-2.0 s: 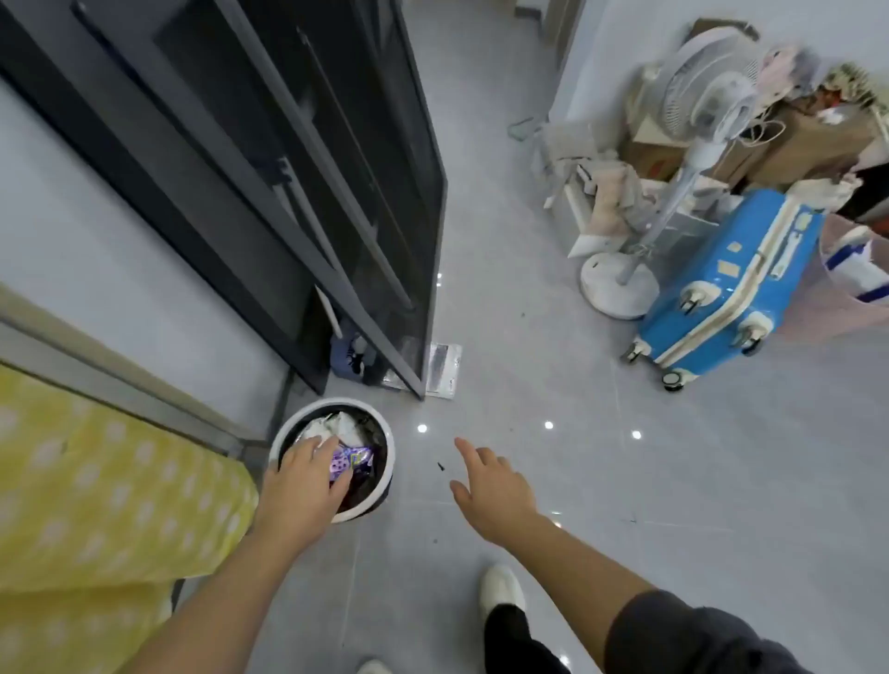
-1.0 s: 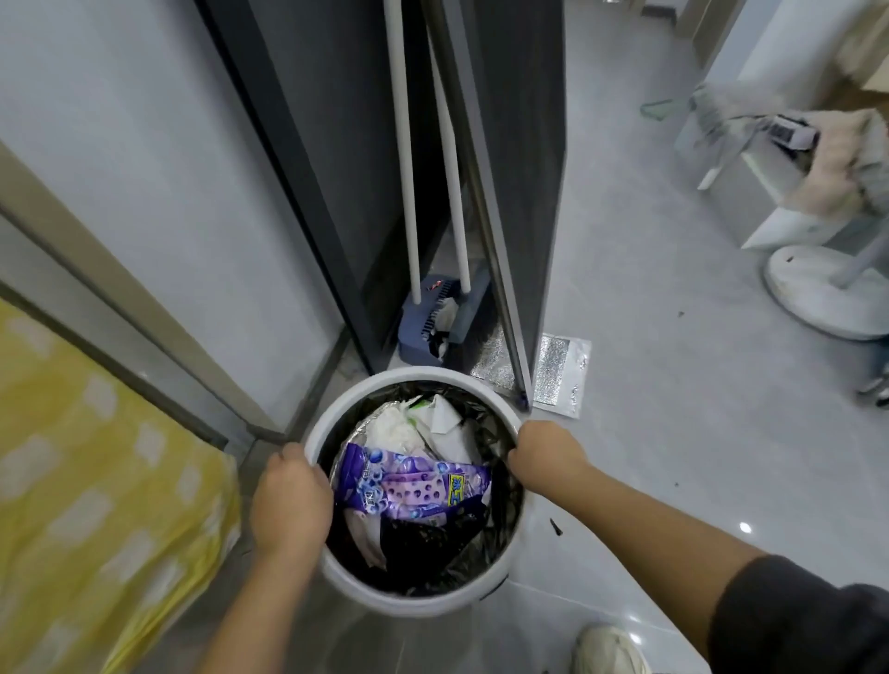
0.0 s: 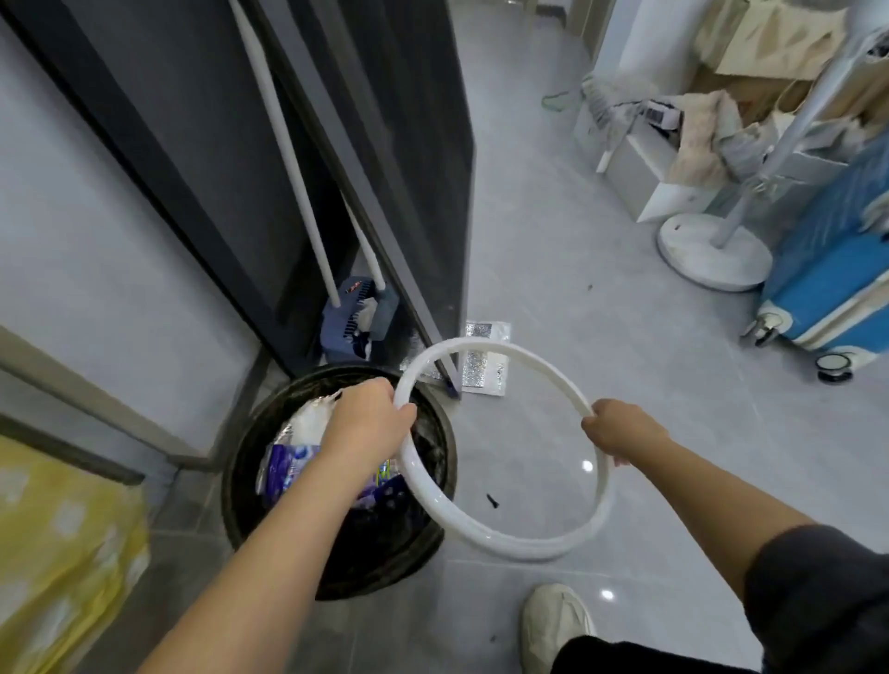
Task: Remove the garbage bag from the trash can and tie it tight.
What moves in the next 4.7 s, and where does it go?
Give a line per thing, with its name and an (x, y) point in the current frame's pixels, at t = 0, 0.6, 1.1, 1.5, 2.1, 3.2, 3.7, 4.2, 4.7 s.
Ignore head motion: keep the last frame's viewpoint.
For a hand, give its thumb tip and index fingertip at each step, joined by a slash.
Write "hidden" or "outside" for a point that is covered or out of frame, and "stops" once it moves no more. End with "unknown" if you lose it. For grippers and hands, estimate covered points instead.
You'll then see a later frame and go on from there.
white plastic bin ring: (504, 447) (568, 476) (566, 482) stops
black garbage bag with trash: (347, 486) (347, 486) (347, 486) (347, 486) (347, 486) (353, 465) (357, 448) (355, 450) (347, 458)
left hand: (408, 401)/(400, 403) (514, 455)/(498, 467) (516, 481)/(505, 470) (526, 410)/(529, 398) (212, 451)/(220, 463) (293, 554)/(305, 552) (332, 542)/(352, 545) (335, 560)/(333, 569) (288, 588)/(298, 567)
right hand: (596, 421)/(591, 428) (638, 471)/(641, 477) (623, 481)/(632, 478) (565, 436)/(567, 421) (455, 444)/(435, 480) (431, 525)/(411, 524) (421, 523)/(409, 517) (424, 521)/(406, 517) (428, 511)/(412, 519)

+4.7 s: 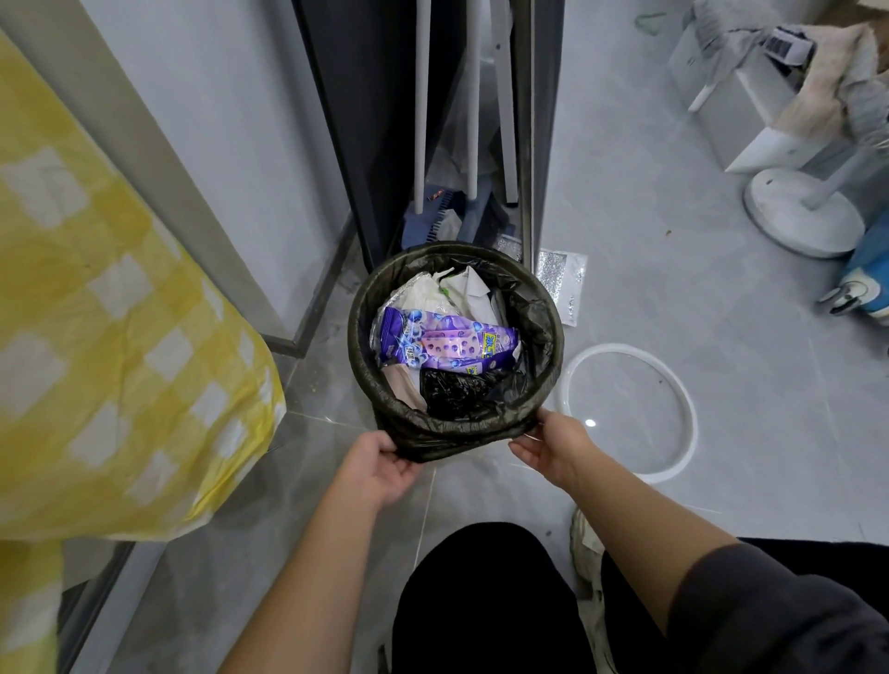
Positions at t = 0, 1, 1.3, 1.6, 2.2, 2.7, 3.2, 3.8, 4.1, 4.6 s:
black garbage bag with trash: (454, 350) (462, 335) (456, 340) (452, 342) (472, 351) (470, 344) (481, 336) (487, 346) (484, 358) (477, 353)
left hand: (406, 453)/(413, 437) (351, 325)/(351, 328) (342, 337)/(352, 310) (360, 302)/(348, 308) (349, 298)/(370, 280) (329, 246)/(341, 286) (382, 278)/(356, 289) (376, 260)/(375, 287) (421, 381)/(401, 316) (410, 302)/(427, 299)
right hand: (531, 408)/(518, 412) (581, 303)/(575, 303) (567, 306)/(574, 316) (559, 310)/(550, 309) (595, 303)/(585, 285) (585, 285)/(587, 292) (574, 250)/(604, 280) (585, 264)/(594, 297) (587, 379)/(589, 351) (538, 267)/(538, 293)

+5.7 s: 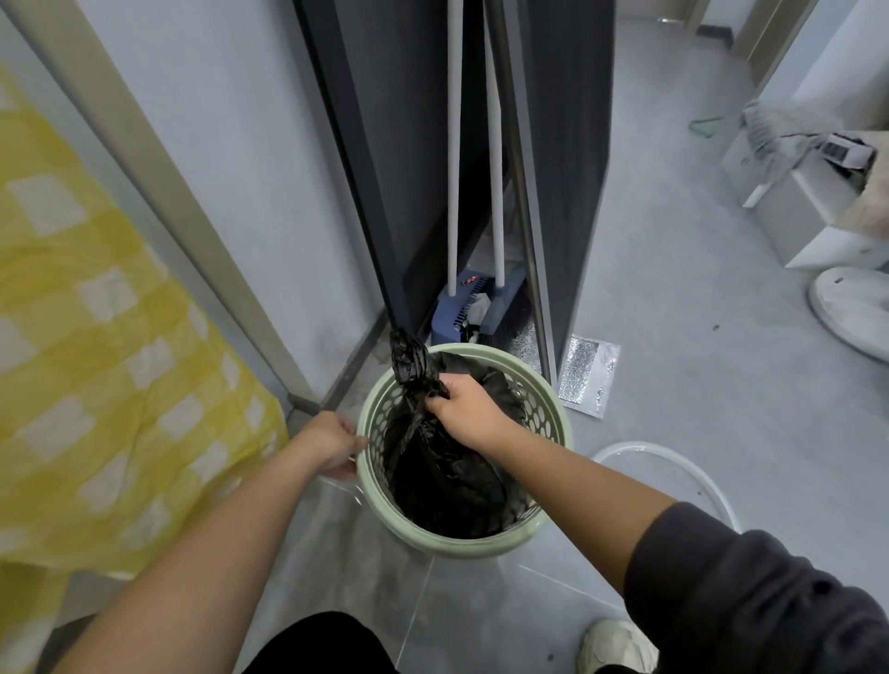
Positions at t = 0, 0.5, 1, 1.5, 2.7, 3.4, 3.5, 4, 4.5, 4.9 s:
white plastic bin ring: (661, 511) (661, 511) (661, 511) (661, 511) (662, 532) (660, 448) (654, 443) (546, 406) (442, 418) (429, 424)
black garbage bag with trash: (449, 452) (445, 381) (500, 320) (647, 349) (710, 471) (788, 461) (778, 463) (747, 456) (633, 452) (609, 453)
left hand: (361, 445)/(358, 445) (352, 432)/(345, 449) (344, 413)/(342, 390) (529, 386)/(536, 367) (605, 528)/(587, 527) (617, 405)/(601, 394) (602, 392)/(585, 387) (459, 372)/(441, 383) (354, 419)/(350, 448) (345, 437)/(337, 457)
right hand: (422, 398)/(421, 409) (484, 272)/(490, 289) (564, 183)/(575, 198) (739, 227)/(742, 254) (746, 426)/(748, 439) (816, 389)/(832, 410) (827, 390)/(835, 410) (796, 375)/(793, 392) (679, 383)/(686, 399) (647, 387)/(648, 402)

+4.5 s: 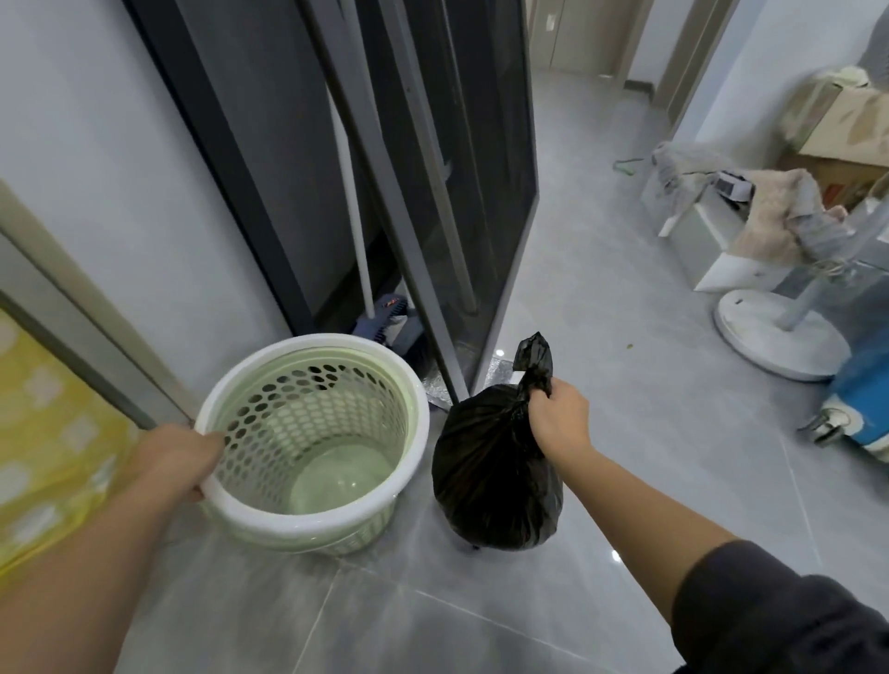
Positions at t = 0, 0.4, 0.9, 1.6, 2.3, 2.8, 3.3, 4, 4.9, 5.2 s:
black garbage bag with trash: (497, 461) (477, 463) (488, 482) (502, 501) (543, 558) (559, 555) (536, 550) (547, 533) (543, 546) (546, 545)
left hand: (213, 438)/(206, 468) (208, 457)/(197, 479) (388, 415)/(362, 386) (394, 434)/(377, 420) (511, 510)/(520, 501) (541, 509)/(542, 507) (522, 474)/(535, 473) (558, 563)/(540, 489) (556, 550)/(544, 500) (544, 514)/(543, 508)
right hand: (542, 392)/(542, 406) (514, 396)/(512, 411) (521, 418)/(521, 433) (523, 430)/(524, 449) (555, 485)/(544, 489) (589, 481)/(583, 497) (555, 507)/(546, 492) (574, 497)/(565, 499) (575, 504)/(567, 513) (570, 496)/(559, 510)

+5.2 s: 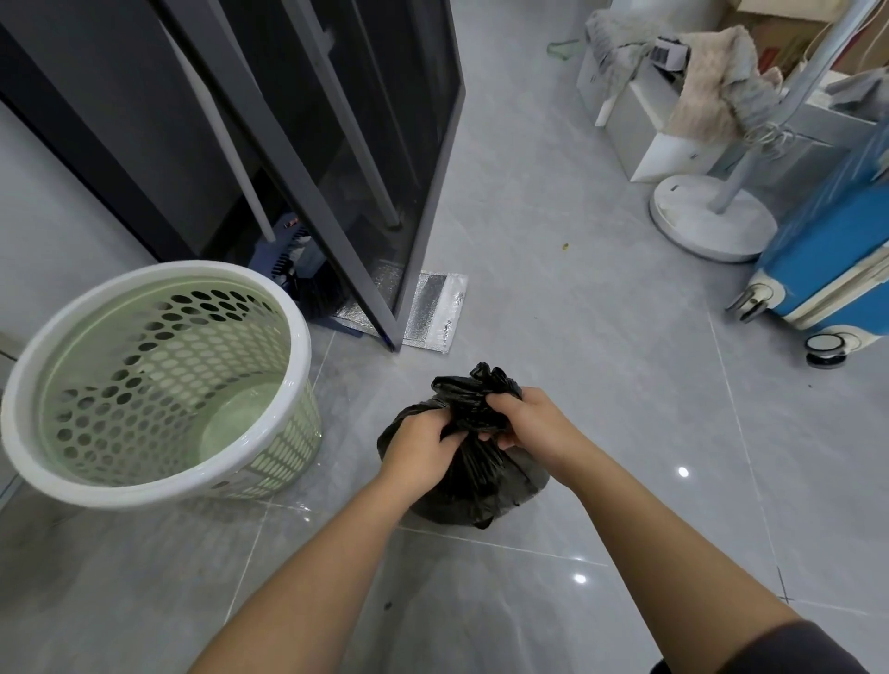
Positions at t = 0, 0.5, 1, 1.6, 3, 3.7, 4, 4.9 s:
black garbage bag with trash: (467, 453) (459, 476) (444, 475) (428, 509) (446, 508) (440, 509) (442, 508) (416, 484)
left hand: (465, 423)/(466, 417) (460, 431)/(466, 432) (443, 418)/(459, 405) (423, 422)/(435, 391) (388, 458)/(387, 473) (398, 448)/(428, 432) (413, 467)/(425, 446) (399, 440)/(381, 452)
right hand: (487, 399)/(475, 415) (444, 475)/(449, 445) (450, 439)/(433, 432) (448, 439)/(437, 437) (428, 471)/(439, 490) (430, 463)/(424, 490) (426, 473)/(429, 481) (432, 446)/(449, 444)

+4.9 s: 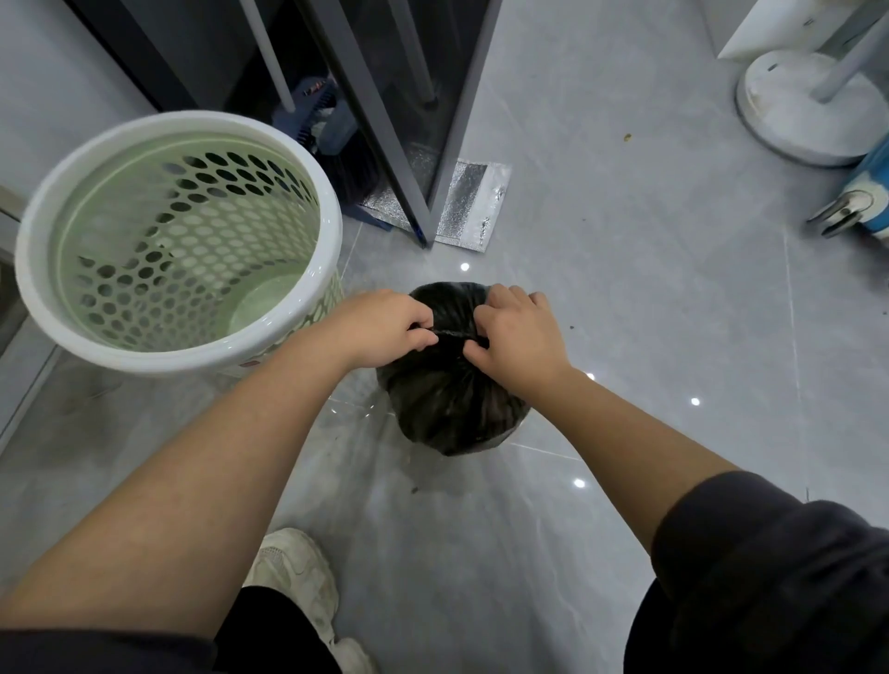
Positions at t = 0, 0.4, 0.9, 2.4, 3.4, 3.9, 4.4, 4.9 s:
black garbage bag with trash: (453, 378) (487, 402) (490, 402) (484, 371) (468, 411) (471, 426) (484, 424) (495, 419)
left hand: (437, 332)/(418, 343) (429, 323)/(409, 339) (429, 312)/(411, 329) (465, 382)/(449, 395) (468, 318)/(462, 316) (458, 348)/(463, 351) (471, 365)/(480, 350) (471, 349)/(482, 337)
right hand: (471, 341)/(489, 340) (469, 337)/(489, 341) (463, 334)/(476, 318) (489, 338)/(486, 337) (506, 398)/(497, 400) (489, 403)/(477, 402) (489, 387)/(478, 384) (490, 362)/(488, 359)

